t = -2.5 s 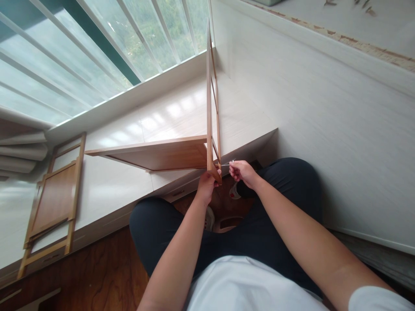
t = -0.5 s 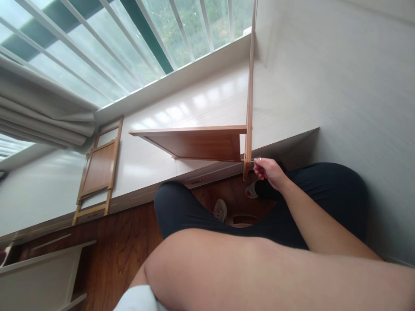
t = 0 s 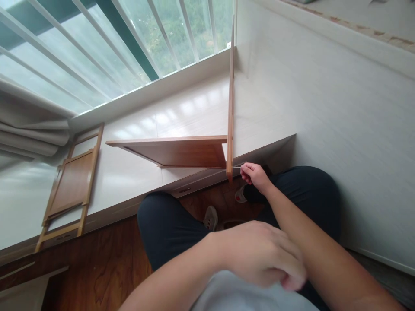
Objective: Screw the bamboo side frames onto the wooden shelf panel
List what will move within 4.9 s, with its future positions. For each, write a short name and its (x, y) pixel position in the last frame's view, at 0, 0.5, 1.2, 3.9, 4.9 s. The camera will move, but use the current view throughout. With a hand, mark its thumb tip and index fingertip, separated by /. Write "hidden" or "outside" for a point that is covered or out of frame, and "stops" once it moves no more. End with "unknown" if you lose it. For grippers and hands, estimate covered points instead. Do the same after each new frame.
left hand: (284, 271)/(284, 299) (214, 197)/(214, 198) (230, 180)/(233, 180) unknown

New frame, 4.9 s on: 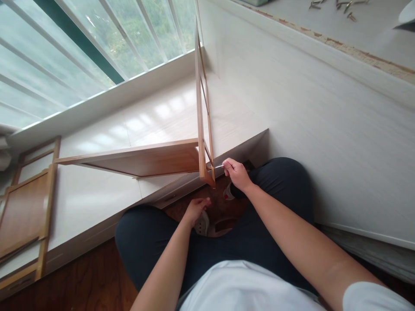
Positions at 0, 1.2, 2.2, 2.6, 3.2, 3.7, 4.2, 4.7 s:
left hand: (211, 198)/(210, 204) outside (205, 216)/(204, 219) stops

